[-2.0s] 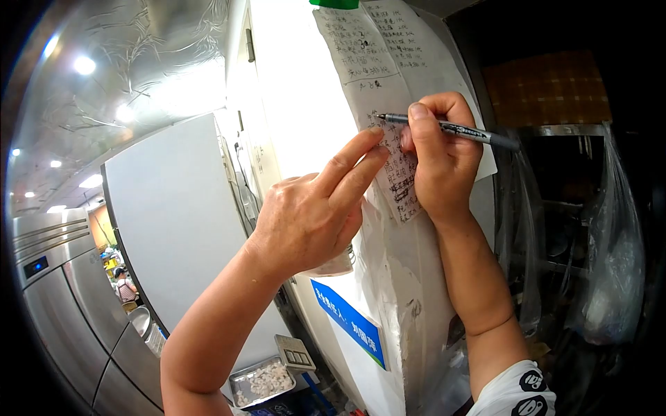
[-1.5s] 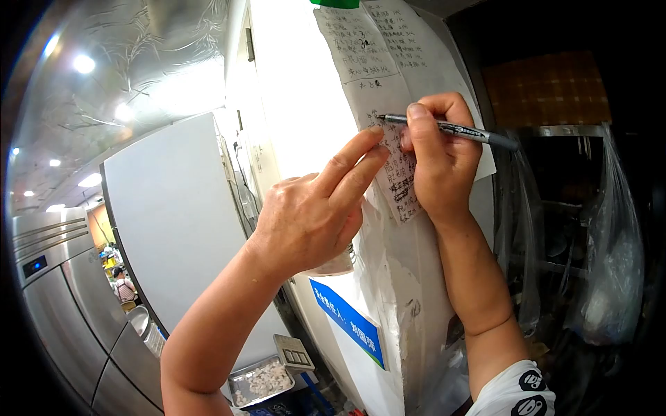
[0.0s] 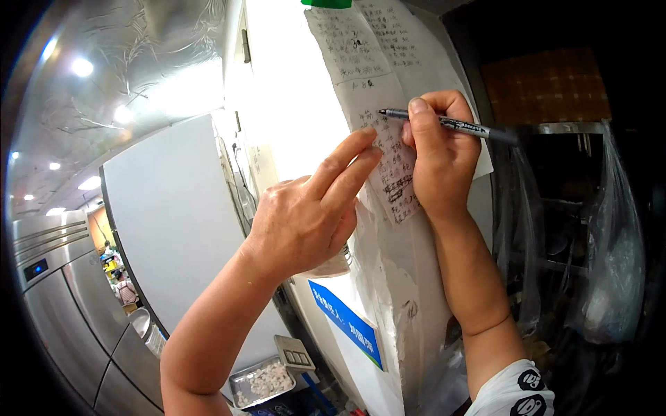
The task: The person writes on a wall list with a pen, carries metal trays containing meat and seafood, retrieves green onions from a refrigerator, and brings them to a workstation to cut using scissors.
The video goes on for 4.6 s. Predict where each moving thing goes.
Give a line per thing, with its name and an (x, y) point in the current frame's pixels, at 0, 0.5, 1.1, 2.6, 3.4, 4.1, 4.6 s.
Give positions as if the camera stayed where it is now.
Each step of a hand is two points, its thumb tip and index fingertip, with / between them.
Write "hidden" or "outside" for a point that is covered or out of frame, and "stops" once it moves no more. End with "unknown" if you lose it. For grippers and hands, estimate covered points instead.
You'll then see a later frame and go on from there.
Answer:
black pen: (448, 122) (450, 122) hidden (452, 122) (521, 323) (450, 403) (552, 393)
small spiral notepad: (331, 263) (333, 262) (331, 263) (332, 264) (338, 388) hidden hidden
left hand: (344, 193)/(369, 157) (345, 191)/(368, 156) (344, 193)/(368, 157) (343, 195)/(370, 156) (308, 347)/(308, 336) outside outside

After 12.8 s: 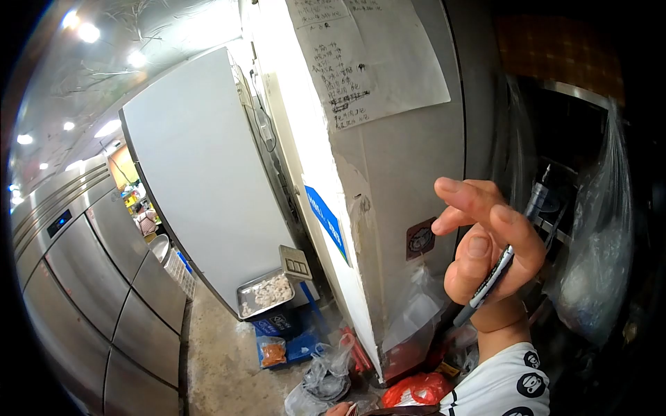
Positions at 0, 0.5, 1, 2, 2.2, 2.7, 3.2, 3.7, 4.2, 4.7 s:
black pen: (507, 255) (515, 265) (530, 278) (363, 386) (364, 388) (357, 399) (348, 415) outside outside (271, 399)
small spiral notepad: hidden hidden hidden (334, 410) (337, 408) (351, 414) outside outside outside (273, 404)
right hand: (474, 238)/(497, 199) (479, 254)/(508, 215) (509, 322)/(530, 249) (363, 381)/(357, 381) (365, 385)/(360, 382) (368, 403)/(345, 388) (356, 386)/(345, 408) outside outside (282, 390)/(282, 389)

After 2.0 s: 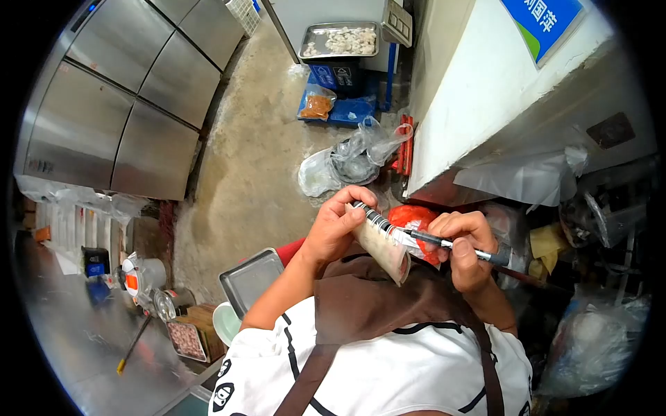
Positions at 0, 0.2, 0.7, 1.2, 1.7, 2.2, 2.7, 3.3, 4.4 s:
black pen: (452, 246) (452, 252) (424, 254) (386, 257) (307, 247) (286, 219) (294, 168) (315, 94) (321, 109)
small spiral notepad: (381, 248) (387, 246) (395, 262) (378, 278) (314, 269) (284, 238) (293, 176) (315, 95) (321, 110)
left hand: (360, 211)/(369, 203) (364, 216)/(371, 206) (376, 239)/(381, 228) (361, 258)/(365, 248) (303, 253)/(305, 245) (278, 224)/(281, 216) (244, 193)/(248, 185) (239, 153)/(242, 153) (228, 132)/(232, 135)
right hand: (458, 241)/(447, 232) (456, 250)/(453, 238) (438, 278)/(414, 221) (430, 227)/(387, 241) (335, 240)/(325, 231) (310, 221)/(306, 212) (314, 162)/(314, 160) (322, 96)/(328, 95) (321, 112)/(329, 110)

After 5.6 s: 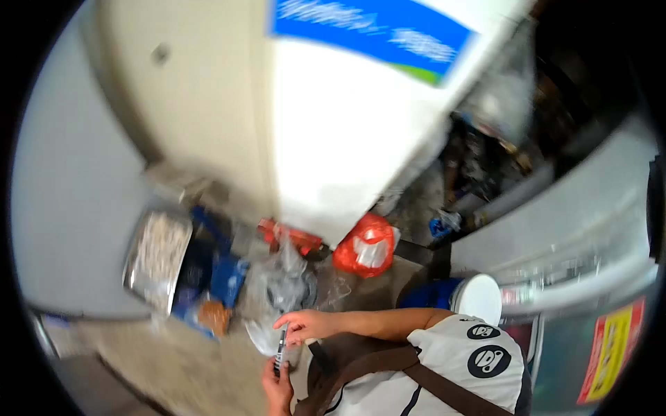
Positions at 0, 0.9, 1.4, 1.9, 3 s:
small spiral notepad: (281, 350) (493, 121) (500, 46) (452, 17) hidden
left hand: (284, 365)/(282, 361) (424, 237)/(409, 229) (406, 240)/(397, 237) (435, 224)/(423, 224) (446, 210)/(436, 211)
right hand: (293, 342)/(278, 329) (491, 125)/(488, 119) (498, 49)/(497, 46) (453, 22)/(453, 20) (448, 31)/(450, 30)

